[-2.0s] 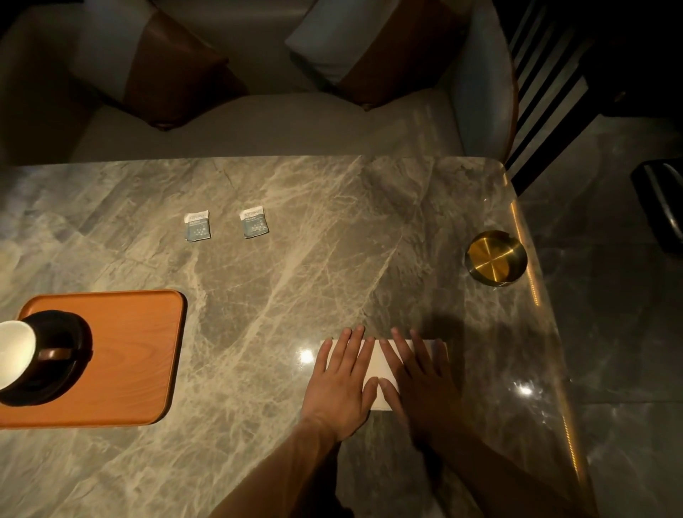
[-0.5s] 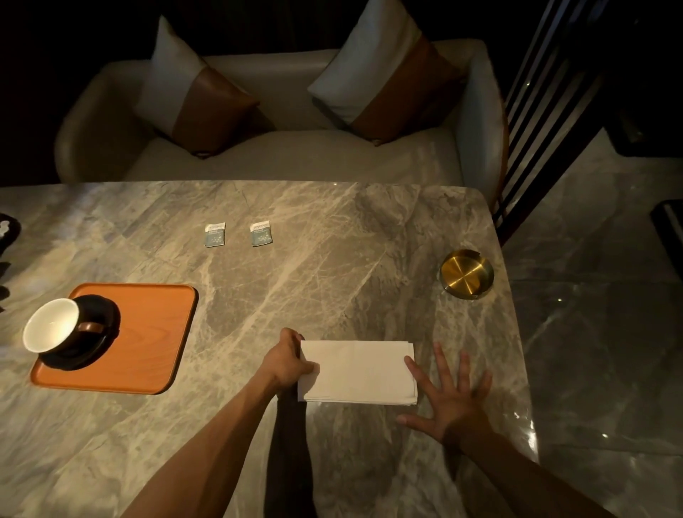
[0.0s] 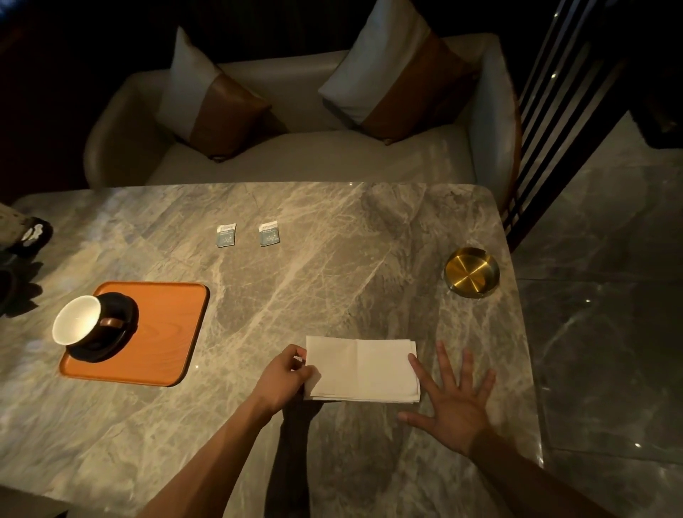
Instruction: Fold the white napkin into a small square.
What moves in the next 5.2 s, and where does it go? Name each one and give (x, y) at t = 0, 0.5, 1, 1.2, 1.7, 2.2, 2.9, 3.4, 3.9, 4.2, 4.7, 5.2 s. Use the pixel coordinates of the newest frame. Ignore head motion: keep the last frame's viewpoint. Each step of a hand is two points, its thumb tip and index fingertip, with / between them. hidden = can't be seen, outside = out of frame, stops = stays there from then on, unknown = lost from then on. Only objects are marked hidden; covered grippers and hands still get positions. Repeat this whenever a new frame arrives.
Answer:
white napkin: (361, 371) (386, 369) (390, 369) (390, 370) (391, 370) (385, 367) (388, 367) (387, 372) (393, 387) (390, 398) (332, 400) (203, 364)
left hand: (310, 367)/(309, 363) (367, 363)/(362, 354) (416, 370)/(411, 365) (418, 366)/(413, 361) (406, 393)/(404, 361) (394, 383)/(379, 346) (392, 382)/(375, 343) (373, 385)/(350, 374) (381, 398)/(366, 390) (366, 390)/(362, 381) (302, 367)/(309, 359) (184, 333)/(192, 330)
right hand: (399, 414)/(417, 356) (400, 419)/(421, 355) (403, 416)/(418, 358) (404, 423)/(418, 362) (414, 405)/(430, 347) (390, 379)/(392, 345) (386, 362)/(386, 332) (384, 368)/(384, 331) (396, 385)/(395, 368) (391, 373)/(389, 355) (348, 364)/(345, 365) (207, 369)/(226, 333)

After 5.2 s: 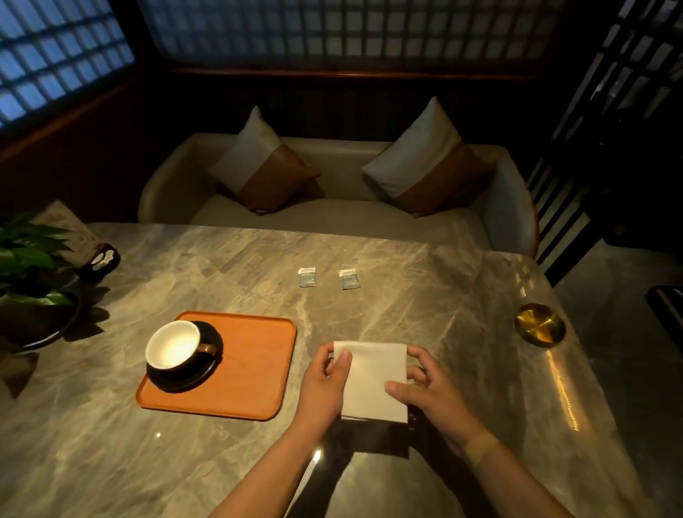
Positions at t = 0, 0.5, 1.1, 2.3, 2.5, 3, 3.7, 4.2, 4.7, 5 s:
white napkin: (371, 381) (319, 366) (290, 360) (259, 384) stops
left hand: (348, 352)/(351, 349) (294, 364)/(298, 351) (265, 353)/(264, 337) (236, 400)/(240, 368) (238, 401)/(240, 369) (226, 403)/(231, 381) (227, 405)/(235, 391) (228, 408)/(238, 391) (220, 400)/(232, 386) (243, 363)/(253, 353)
right hand: (384, 384)/(393, 352) (332, 360)/(343, 335) (306, 375)/(320, 328) (267, 407)/(282, 366) (266, 407)/(283, 370) (263, 401)/(282, 377) (267, 403)/(286, 374) (264, 405)/(283, 383) (268, 405)/(285, 382) (294, 383)/(303, 375)

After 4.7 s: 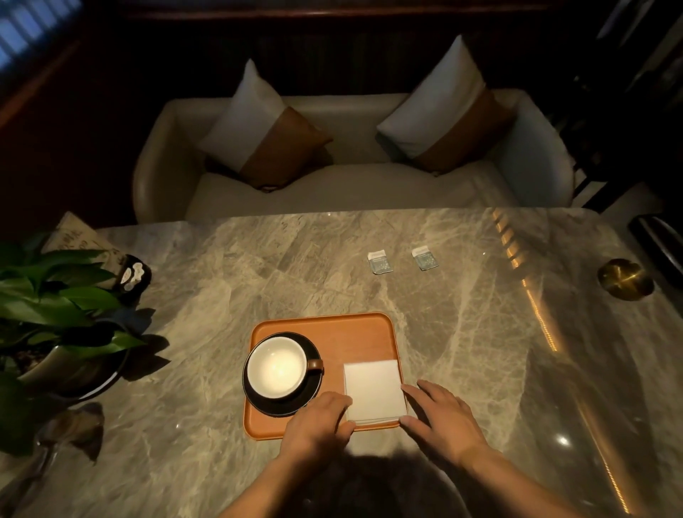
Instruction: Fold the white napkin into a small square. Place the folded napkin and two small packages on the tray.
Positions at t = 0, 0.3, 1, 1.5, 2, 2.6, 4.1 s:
small grey-and-white packet: (379, 263) (379, 263) (379, 263) (380, 261) (378, 265) (381, 266) (348, 337)
small grey-and-white packet: (425, 258) (425, 258) (425, 258) (425, 258) (420, 262) (424, 264) (383, 337)
left hand: (353, 418)/(351, 398) (380, 377)/(374, 361) (377, 295)/(368, 291) (376, 265)/(368, 256) (381, 264)/(371, 248) (379, 267)/(375, 256) (348, 331)/(347, 324)
right hand: (404, 413)/(406, 383) (429, 385)/(425, 373) (468, 285)/(464, 284) (440, 256)/(431, 249) (425, 260)/(416, 243) (429, 262)/(426, 251) (383, 329)/(382, 327)

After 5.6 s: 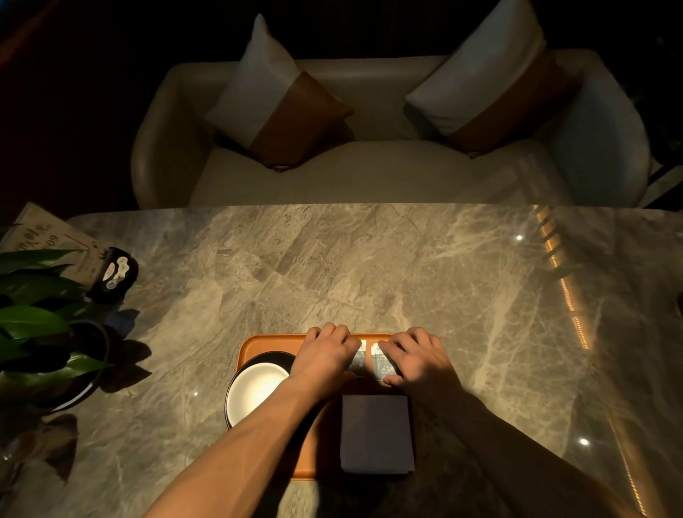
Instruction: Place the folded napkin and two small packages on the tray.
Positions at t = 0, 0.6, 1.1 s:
right hand: (385, 381)/(392, 354) (385, 366)/(395, 350) (391, 376)/(396, 347)

